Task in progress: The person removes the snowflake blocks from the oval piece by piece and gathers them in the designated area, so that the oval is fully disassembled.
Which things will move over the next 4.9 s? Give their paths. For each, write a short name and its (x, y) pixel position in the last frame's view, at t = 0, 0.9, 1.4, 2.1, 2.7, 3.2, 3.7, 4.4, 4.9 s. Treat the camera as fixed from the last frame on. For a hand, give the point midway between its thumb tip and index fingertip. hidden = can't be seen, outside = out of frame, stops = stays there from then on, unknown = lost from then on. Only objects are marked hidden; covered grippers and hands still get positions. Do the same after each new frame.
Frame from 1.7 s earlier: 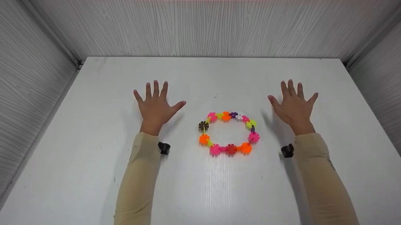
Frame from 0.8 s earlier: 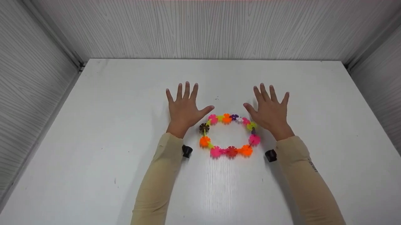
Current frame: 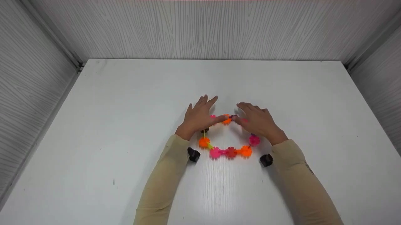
left hand: (219, 104) (219, 119) (220, 117) (224, 114) (225, 116) (223, 113) (223, 113) (225, 115) (226, 116)
right hand: (232, 109) (232, 119) (234, 116) (232, 115) (231, 118) (231, 117) stops

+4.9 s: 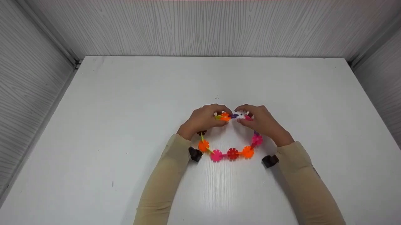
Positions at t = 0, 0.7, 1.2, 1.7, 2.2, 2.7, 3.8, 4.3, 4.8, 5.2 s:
multicolored snowflake block chain: (232, 154) (224, 152) (227, 150) (225, 149) (226, 150) (226, 151) (225, 150) (228, 148) (234, 150) (242, 153)
white snowflake block: (241, 115) (239, 114) (241, 114) (244, 112) (244, 112) (243, 112) (237, 112) (234, 109) (235, 109) (229, 106)
neon yellow snowflake block: hidden hidden hidden (252, 127) (252, 127) (252, 127) (251, 118) (251, 115) (252, 115) (257, 115)
left hand: (226, 116) (228, 115) (226, 112) (223, 111) (225, 110) (232, 109) (232, 111) (230, 108) (232, 107) (225, 103)
right hand: (233, 114) (232, 113) (234, 113) (237, 111) (236, 110) (236, 111) (237, 113) (238, 113) (239, 113) (243, 114)

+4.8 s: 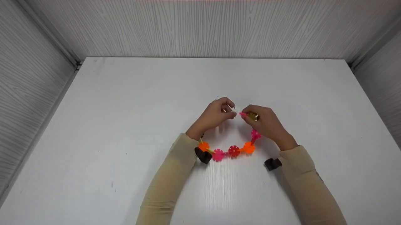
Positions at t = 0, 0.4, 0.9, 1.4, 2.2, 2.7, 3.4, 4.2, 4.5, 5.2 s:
multicolored snowflake block chain: (234, 151) (243, 154) (248, 153) (249, 153) (249, 155) stops
white snowflake block: (235, 110) (229, 107) (210, 103) (197, 109) (186, 115) stops
pink snowflake block: (243, 115) (248, 115) (254, 114) (256, 115) (256, 116) stops
neon yellow snowflake block: (253, 116) (258, 116) (264, 115) (265, 115) (265, 117) (263, 116) stops
left hand: (232, 108) (225, 104) (206, 101) (194, 105) (183, 111) (183, 112) (190, 103) (229, 104) (239, 108) (249, 113)
right hand: (239, 114) (244, 115) (251, 114) (252, 114) (252, 116) (250, 116) stops

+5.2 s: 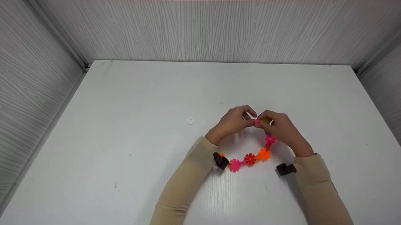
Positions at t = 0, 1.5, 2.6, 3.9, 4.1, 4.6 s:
pink snowflake block: (258, 122) (255, 121) (252, 123) (251, 122) (249, 120) (242, 116)
neon yellow snowflake block: (266, 121) (261, 123) (258, 124) (256, 124) (258, 123) (261, 123)
left hand: (253, 117) (251, 118) (249, 121) (248, 119) (247, 118) (241, 115)

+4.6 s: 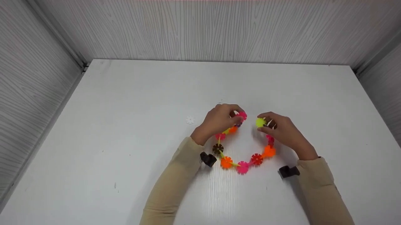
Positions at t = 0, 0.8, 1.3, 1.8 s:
pink snowflake block: (242, 116) (199, 112) (188, 121) (185, 125)
left hand: (241, 115) (199, 109) (186, 116) (181, 121)

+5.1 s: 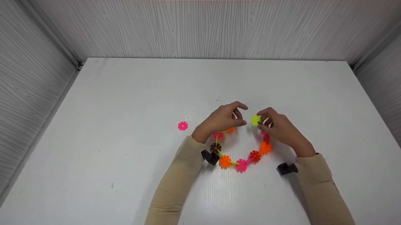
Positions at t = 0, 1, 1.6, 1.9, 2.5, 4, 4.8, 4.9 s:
neon yellow snowflake block: (256, 120) (252, 122) (250, 122) (249, 122) (246, 122) (245, 121) stops
left hand: (244, 113) (247, 121) stops
right hand: (255, 118) (253, 122) (252, 125) (251, 125) (250, 124) stops

